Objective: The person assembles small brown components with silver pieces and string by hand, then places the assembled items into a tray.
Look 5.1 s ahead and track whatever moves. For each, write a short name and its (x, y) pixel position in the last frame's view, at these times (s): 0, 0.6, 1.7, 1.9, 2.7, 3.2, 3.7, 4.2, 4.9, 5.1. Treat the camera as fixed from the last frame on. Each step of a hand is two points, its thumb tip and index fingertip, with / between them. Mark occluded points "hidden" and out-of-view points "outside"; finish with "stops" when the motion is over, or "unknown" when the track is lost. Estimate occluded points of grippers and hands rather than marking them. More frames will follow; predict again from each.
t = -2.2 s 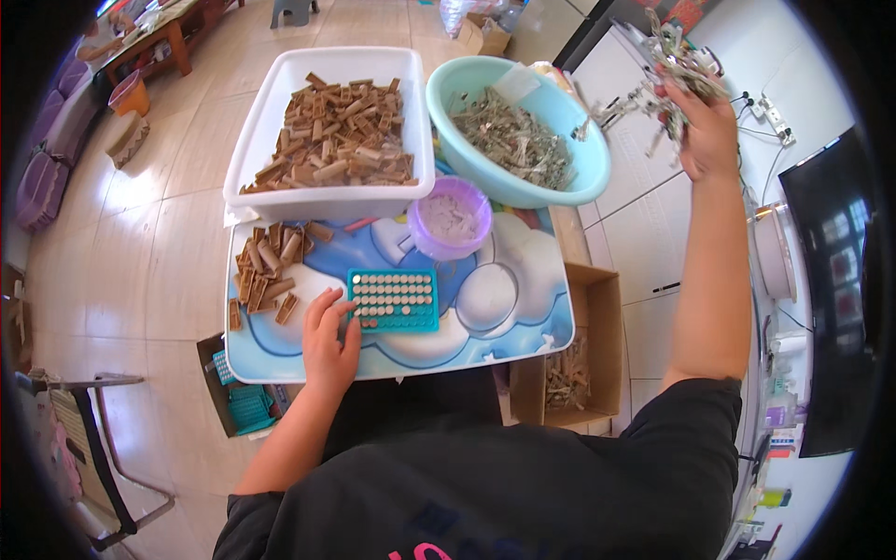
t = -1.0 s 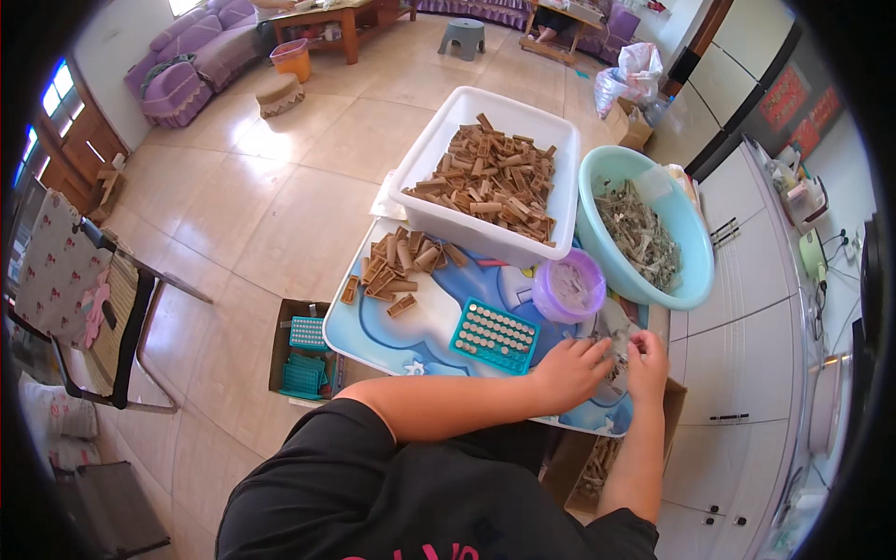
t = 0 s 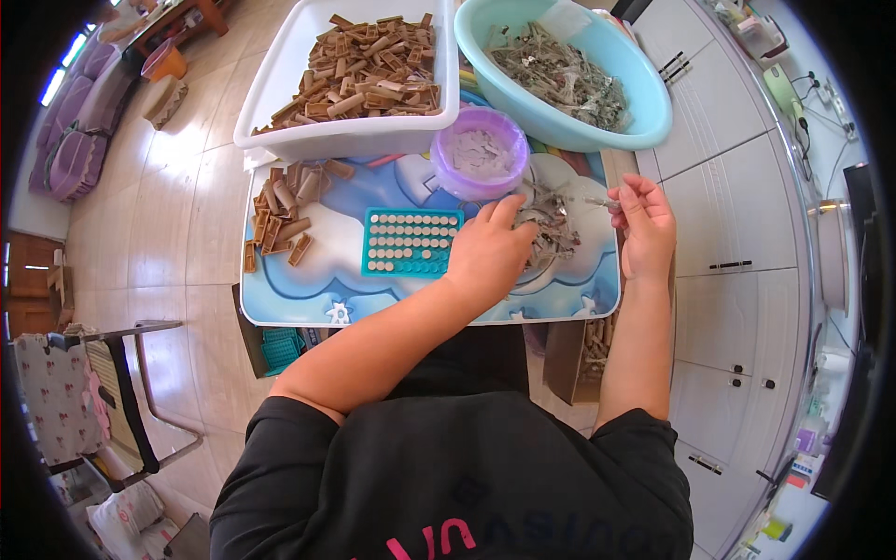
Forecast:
silver wire light with circuit board: (605, 204) (640, 180) (594, 233) (596, 239) (596, 253) (486, 298) (434, 322) (416, 330) (437, 289) (435, 306)
left hand: (524, 251)/(532, 225) (564, 219)/(564, 184) (571, 217)/(575, 211) (575, 218)/(581, 211) (564, 214)/(569, 225) (466, 268)/(475, 259) (417, 289)/(421, 283) (417, 312)/(423, 301) (438, 351)/(434, 338) (438, 367)/(434, 345)
right hand: (623, 188)/(621, 179) (669, 174)/(666, 164) (607, 212)/(596, 213) (601, 219)/(595, 217) (600, 229)/(605, 227) (497, 289)/(494, 270) (443, 308)/(444, 299) (439, 315)/(441, 307) (443, 270)/(445, 267) (442, 291)/(444, 287)

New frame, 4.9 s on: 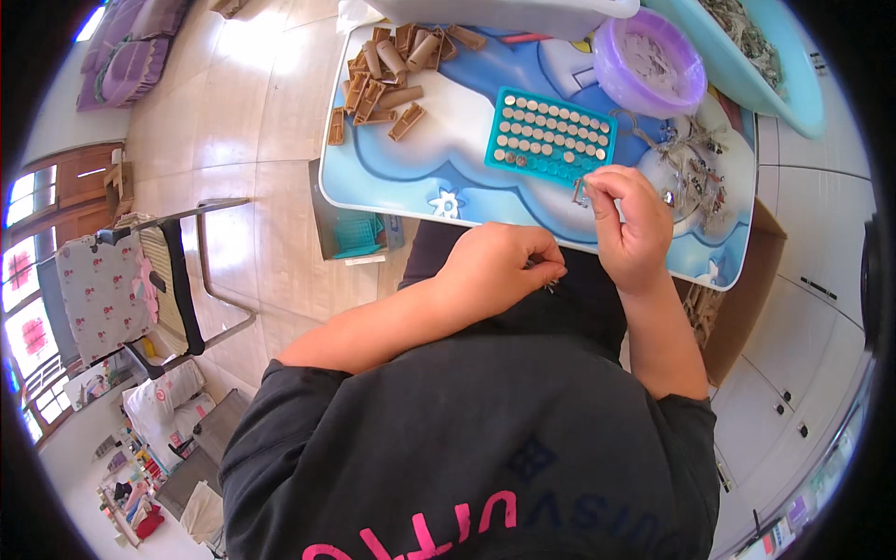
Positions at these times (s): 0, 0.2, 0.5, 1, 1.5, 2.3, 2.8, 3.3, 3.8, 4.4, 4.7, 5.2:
silver wire light with circuit board: (578, 203) (575, 223) (578, 265) (564, 269) (528, 249) (514, 271) (505, 266) (524, 266) (511, 260) (514, 244) (514, 244) (507, 247)
brown plastic casing half: (406, 122) (406, 122) (412, 126) (443, 131) (540, 216) (534, 223) (524, 204) (524, 206) (519, 212) (516, 207) stops
silver button battery: (568, 157) (568, 157) (568, 157) (568, 157) (568, 157) (568, 157) (568, 157) (568, 157) (568, 157) (571, 166) (516, 196) hidden
left hand: (558, 275)/(555, 258) (554, 294)/(555, 267) (431, 127)/(424, 113) (457, 139)/(439, 115) (508, 160)/(559, 178) (530, 200)/(550, 183) (522, 183)/(531, 166) (518, 184)/(530, 168) (513, 187)/(527, 169) (503, 184)/(519, 173) stops
right hand: (594, 184)/(600, 180) (586, 208)/(592, 205) (600, 222)/(598, 216) (576, 227)/(574, 222) (559, 209)/(564, 200) (552, 216)/(558, 201) (522, 242)/(553, 222) (532, 243)/(535, 228) (528, 243)/(525, 223) (577, 170)/(581, 163) (528, 202)/(537, 196) (539, 169)/(541, 157)

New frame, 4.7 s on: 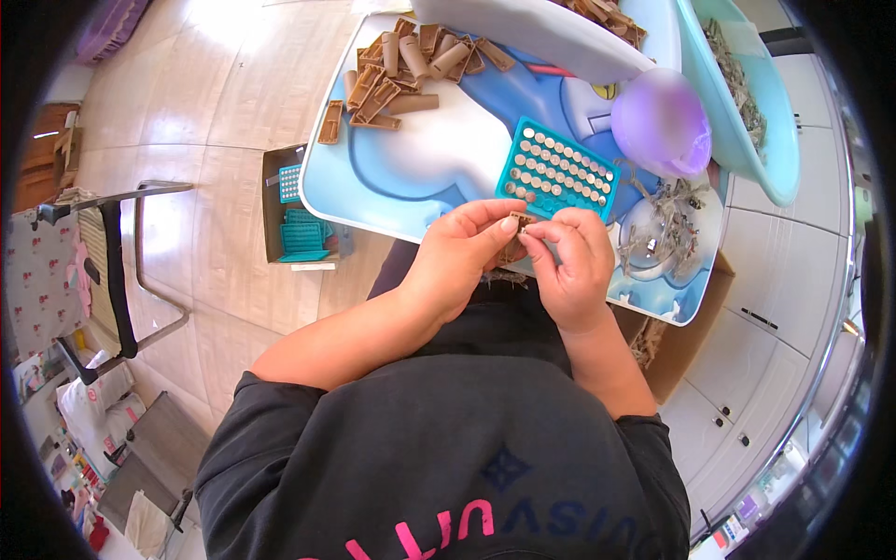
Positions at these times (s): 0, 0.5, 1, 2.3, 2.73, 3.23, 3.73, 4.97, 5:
silver wire light with circuit board: (505, 276) (500, 278) (503, 277) (503, 278) (500, 284) (507, 280) (507, 277) (522, 297) (524, 301)
brown plastic casing half: (515, 238) (511, 238) (513, 238) (512, 239) (503, 244) (504, 258) (512, 244) (531, 258) (532, 260)
pile of brown casing halves: (402, 74) (402, 74) (402, 74) (402, 74) (402, 74) (428, 60) (455, 74) stops
left hand: (508, 218)/(522, 209) (506, 217)/(518, 210) (506, 215)/(513, 211) (508, 216)/(508, 213) (504, 220)/(508, 220) (518, 226)/(521, 221) (516, 225)/(519, 222) (536, 233)/(549, 229) (538, 235)/(552, 231)
right hand: (529, 237)/(542, 233) (541, 203)/(548, 193) (529, 230)/(540, 226) (523, 233)/(523, 220) (595, 141)/(598, 120) (347, 155)/(318, 128) (564, 87)/(549, 64) (584, 275)/(613, 235) (583, 275)/(614, 233)

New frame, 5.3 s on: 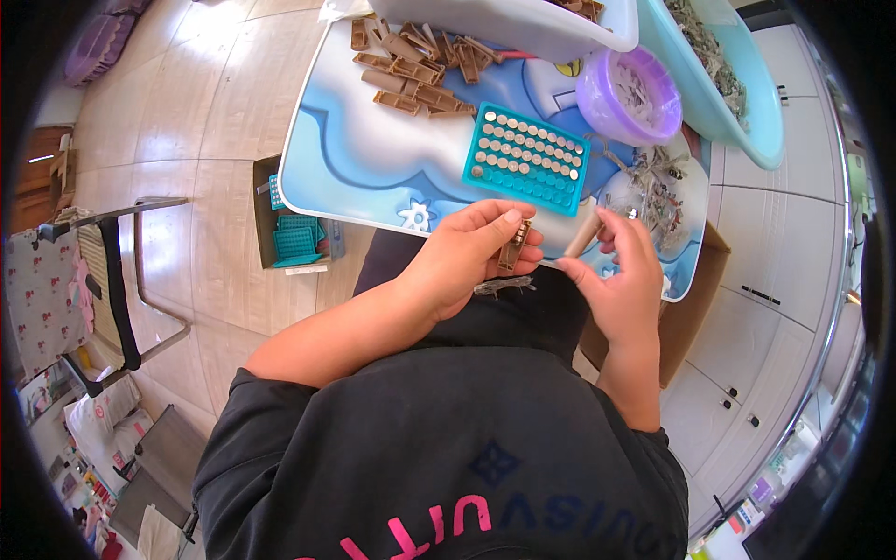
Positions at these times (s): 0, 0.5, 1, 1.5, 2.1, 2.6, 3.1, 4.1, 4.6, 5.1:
silver wire light with circuit board: (504, 283) (495, 289) (497, 292) hidden hidden hidden (481, 320) (501, 300) (508, 294) (520, 304)
brown plastic casing half: (515, 242) (513, 257) (520, 256) (528, 243) (547, 261) (560, 260) (524, 281) (518, 237) (526, 243) (533, 248)
brown plastic casing half: (582, 235) (530, 252) (531, 252) (536, 240) (550, 256) (563, 256) (527, 279) (521, 236) (529, 241) (536, 247)
small clear plastic tab: hidden hidden hidden hidden hidden hidden hidden (664, 108) (551, 233) (554, 237)
left hand: (514, 213)/(531, 214) (520, 213)/(545, 218) (525, 216)/(549, 220) (539, 261)/(545, 217) (527, 274)/(536, 247) (542, 265)/(540, 246) (535, 260)/(548, 267) (509, 207)/(538, 215) (521, 212)/(548, 215) (526, 217)/(551, 220)
right hand: (562, 264)/(600, 214) (519, 286)/(545, 225) (521, 284)/(548, 224) (523, 280)/(550, 225) (567, 268)/(567, 239) (577, 268)/(580, 244) (617, 219)/(621, 199) (675, 105)/(665, 106) (560, 235)/(570, 233) (558, 233)/(567, 231)

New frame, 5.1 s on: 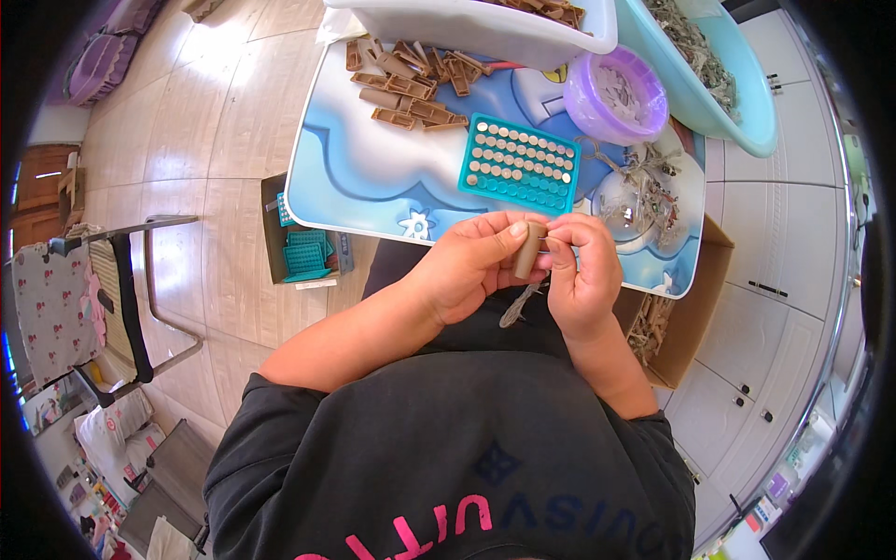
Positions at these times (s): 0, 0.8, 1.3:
brown plastic casing half: (528, 251) (530, 251) (522, 232)
brown plastic casing half: (531, 249) (533, 251) (524, 230)
left hand: (519, 221)/(544, 223) (521, 223)/(545, 227) (508, 205)/(527, 210)
right hand: (551, 234)/(559, 231) (553, 237)/(560, 233) (526, 256)/(551, 235)

